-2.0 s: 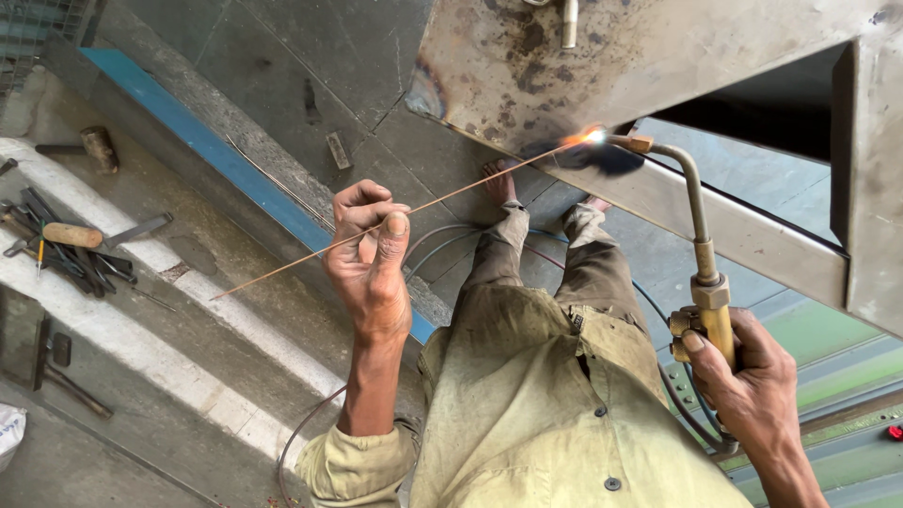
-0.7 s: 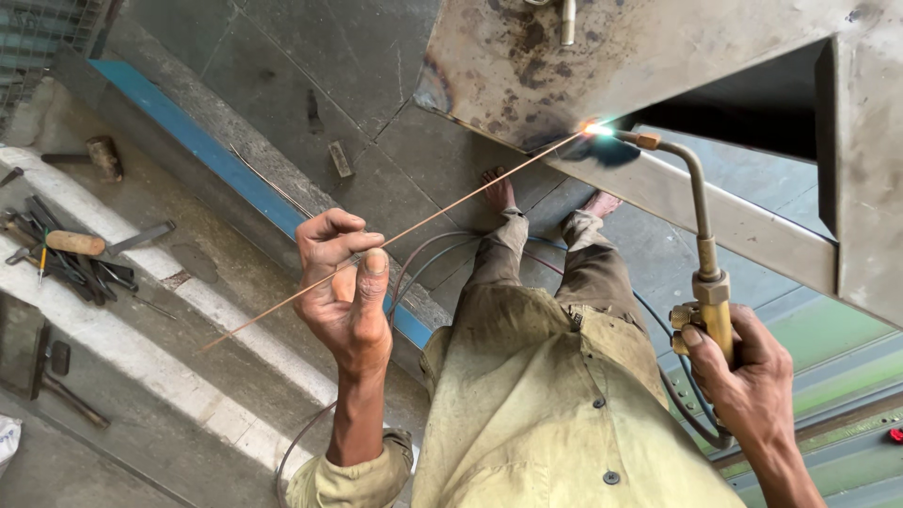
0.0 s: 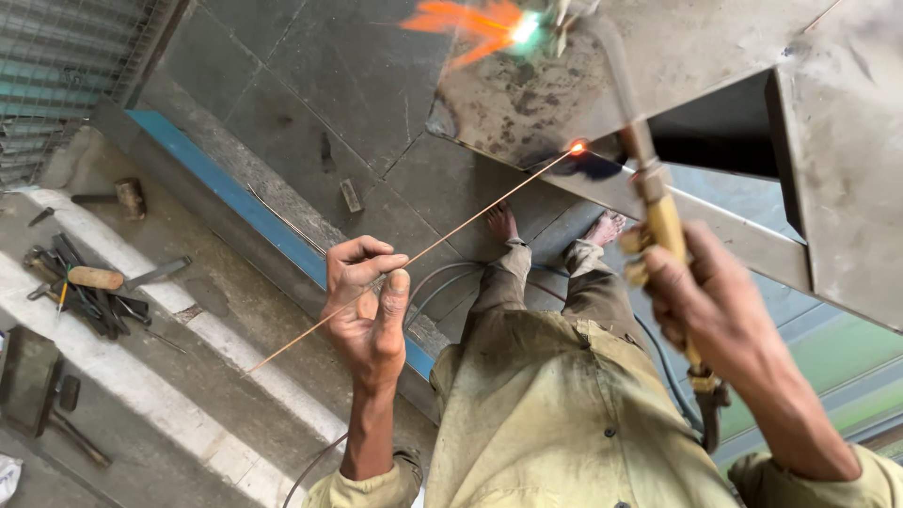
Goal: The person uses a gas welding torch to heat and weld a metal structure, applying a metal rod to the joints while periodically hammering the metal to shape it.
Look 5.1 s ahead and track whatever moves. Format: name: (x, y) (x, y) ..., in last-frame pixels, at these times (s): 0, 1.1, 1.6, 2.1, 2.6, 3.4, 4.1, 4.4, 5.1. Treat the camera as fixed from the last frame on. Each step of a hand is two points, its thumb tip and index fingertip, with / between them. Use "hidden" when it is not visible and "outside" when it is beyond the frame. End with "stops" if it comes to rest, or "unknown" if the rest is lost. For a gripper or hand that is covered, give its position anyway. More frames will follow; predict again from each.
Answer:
brass gas welding torch: (650, 183) (716, 281) (710, 279) (709, 273) (702, 277) (820, 299) outside outside (814, 377)
thin copper-coloured filler rod: (412, 260) (438, 242) (428, 245) (386, 222) (395, 226) (439, 177) outside stops
left hand: (405, 276)/(403, 260) (405, 274)/(399, 256) (403, 271)/(400, 257) (318, 271)/(326, 266) (332, 268)/(340, 264) (382, 210)/(387, 203) outside outside outside
right hand: (654, 257)/(640, 243) (698, 332)/(701, 318) (693, 330)/(691, 318) (690, 327)/(692, 311) (682, 323)/(686, 314) (768, 335)/(758, 325) outside outside/(893, 358) (770, 402)/(764, 392)

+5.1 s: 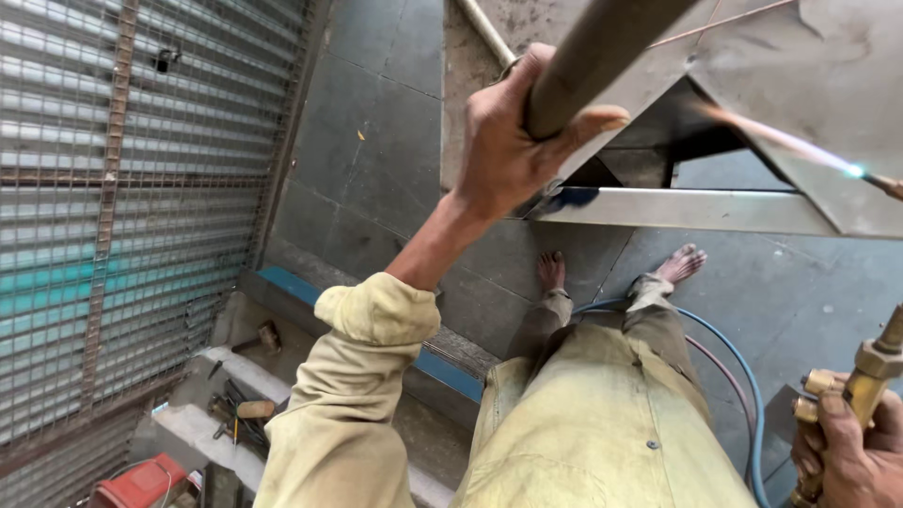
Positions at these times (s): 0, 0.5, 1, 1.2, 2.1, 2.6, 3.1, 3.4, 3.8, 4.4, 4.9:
brass gas welding torch: (880, 357) (865, 412) (714, 348) (678, 305) (661, 306) (666, 307) (667, 307) (664, 310) (671, 311) stops
ball-peen hammer with wooden handle: (576, 78) (610, 119) (664, 71) (580, 66) (545, 102) (510, 95) (518, 99) (494, 93) (502, 94) (490, 93) (474, 91)
left hand: (621, 120)/(580, 72) (688, 64)/(666, 53) (737, 75)/(687, 102) (642, 59)/(601, 103) (578, 135)/(546, 170) (528, 113)/(503, 156) (517, 122)/(490, 164) (509, 108)/(482, 154) (520, 118)/(492, 159) (506, 120)/(479, 161) (504, 123)/(475, 165)
right hand: (835, 397)/(833, 387) (816, 444)/(814, 434) (708, 399)/(710, 382) (677, 354)/(677, 343) stops

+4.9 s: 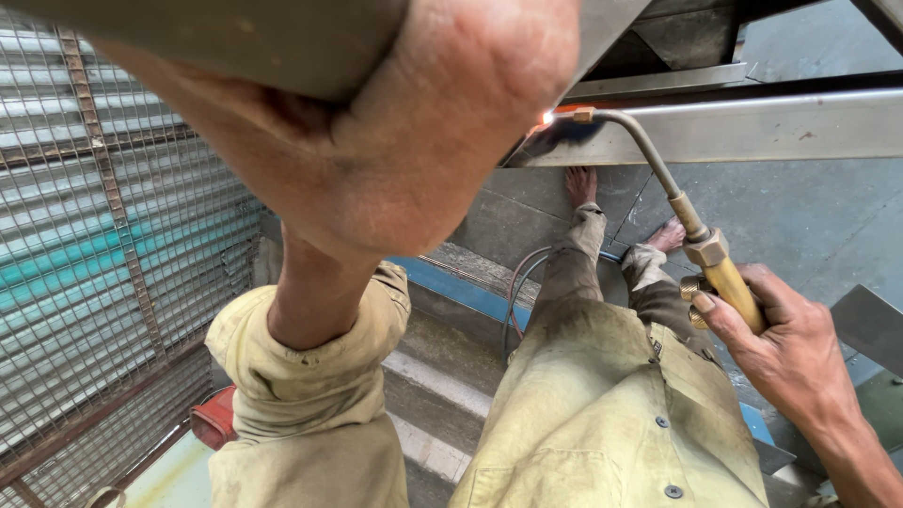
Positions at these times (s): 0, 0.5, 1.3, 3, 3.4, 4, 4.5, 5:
brass gas welding torch: (705, 246) (703, 244) (702, 235) (899, 293) (900, 285) (890, 269) outside outside
ball-peen hammer with wooden handle: (289, 42) (280, 43) (287, 37) (519, 73) (533, 87) (406, 287) (383, 259) (388, 246)
left hand: (371, 77)/(356, 141) (372, 80)/(354, 142) (374, 82)/(351, 142) outside/(485, 20) outside (387, 349)/(404, 320) (388, 322)/(353, 305) (396, 290)/(357, 281)
right hand: (699, 307)/(712, 295) (697, 303)/(711, 290) (699, 290)/(715, 289) (840, 339)/(844, 327) (837, 340)/(841, 332) (838, 327)/(833, 315) (888, 334)/(882, 321) outside

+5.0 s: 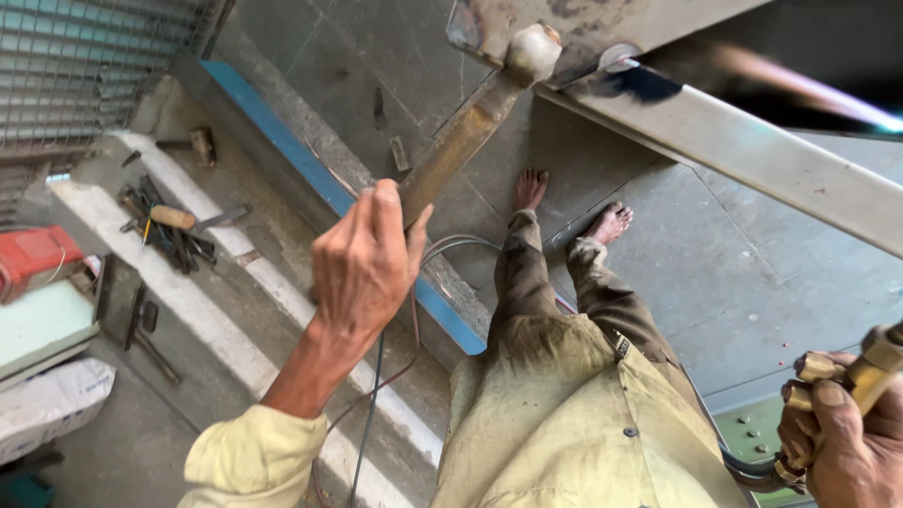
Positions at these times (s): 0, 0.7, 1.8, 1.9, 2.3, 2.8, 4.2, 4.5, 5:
brass gas welding torch: (880, 353) (756, 293) (725, 273) (729, 280) (732, 274) (726, 277) (719, 271) stops
ball-peen hammer with wooden handle: (449, 155) (472, 133) (495, 139) (500, 150) (507, 145) (505, 146) (503, 144) stops
left hand: (429, 207)/(395, 177) (448, 182)/(413, 175) (469, 189)/(427, 166) (473, 194)/(429, 169) (475, 198)/(431, 174) (474, 199)/(431, 172) (472, 196)/(426, 171) (477, 194)/(429, 164) (476, 194)/(429, 164)
right hand: (828, 387)/(820, 374) (723, 340)/(727, 320) (700, 322)/(702, 310) (702, 323)/(703, 311) (704, 322)/(707, 311) (699, 321)/(706, 313) (691, 314)/(699, 310) stops

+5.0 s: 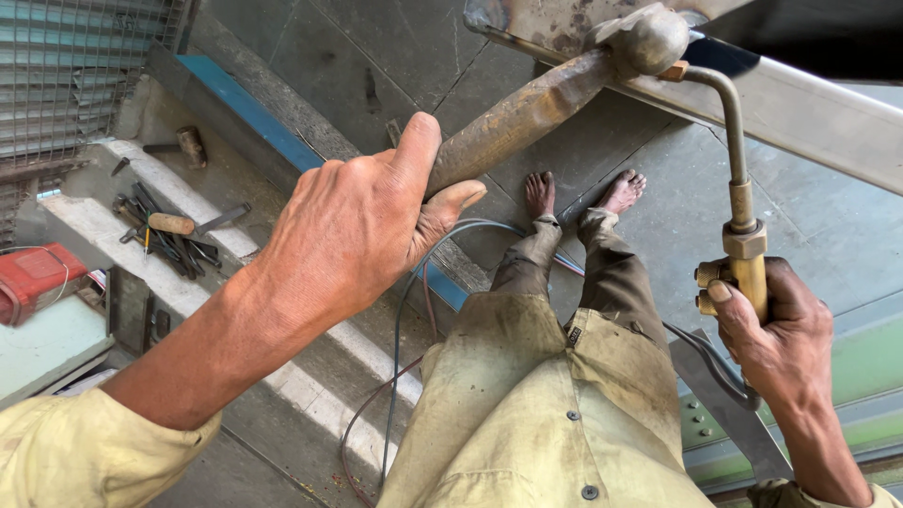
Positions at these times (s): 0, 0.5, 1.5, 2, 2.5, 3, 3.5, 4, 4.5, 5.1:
left hand: (477, 194)/(419, 163) (478, 194)/(420, 163) (475, 191)/(420, 160) (475, 191)/(424, 161) (475, 193)/(427, 167) (477, 190)/(429, 161) (479, 188)/(433, 162) (479, 188)/(432, 162) (469, 177)/(415, 144) (472, 179)/(418, 149)
right hand: (714, 287)/(724, 280) (715, 287)/(727, 277) (691, 308)/(721, 276) (693, 306)/(721, 274) (693, 309)/(720, 277) (694, 311)/(725, 280) (697, 312)/(725, 282) (695, 315)/(723, 284) (723, 301)/(743, 276) (723, 297)/(740, 278)

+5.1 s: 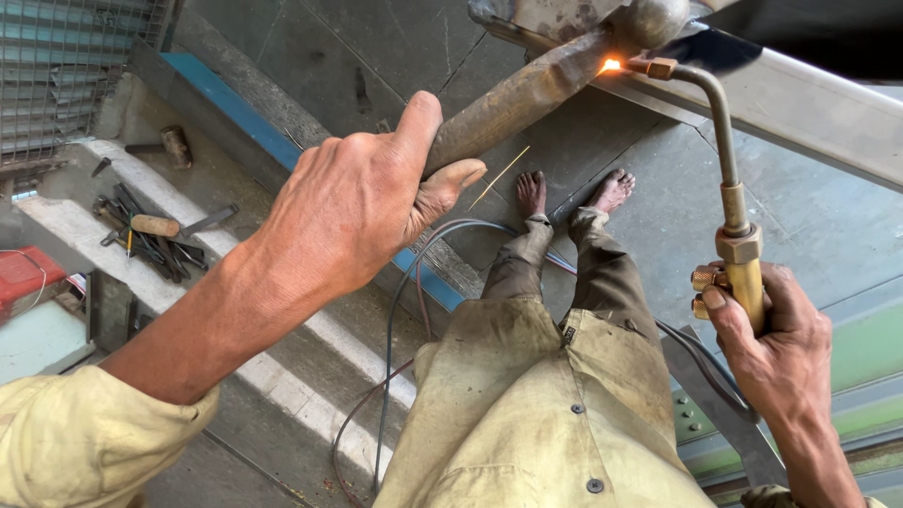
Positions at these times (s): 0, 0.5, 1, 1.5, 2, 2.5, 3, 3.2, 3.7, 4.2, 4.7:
brass gas welding torch: (738, 243) (740, 241) (884, 284) (895, 301) (853, 351) (838, 372) (844, 362) (756, 325) (712, 280) (710, 279) (718, 275)
ball-peen hammer with wooden handle: (505, 109) (504, 99) (509, 98) (524, 94) (495, 123) (451, 172) (459, 143) (412, 76) (492, 73) (502, 74) (500, 78)
left hand: (474, 177)/(421, 147) (477, 162)/(420, 124) (471, 165)/(415, 126) (464, 159)/(416, 141) (463, 178)/(424, 134) (444, 168)/(408, 121) (465, 166)/(430, 122) (413, 136)/(398, 115) (455, 135)/(433, 123) (462, 138)/(435, 129) (465, 140)/(434, 135)
right hand: (717, 294)/(732, 275) (717, 294)/(732, 271) (815, 304)/(815, 300) (823, 326)/(828, 320) (824, 339)/(814, 336) (815, 364)/(812, 357) (800, 364)/(797, 363) (731, 356)/(747, 348) (659, 323)/(703, 305) stops

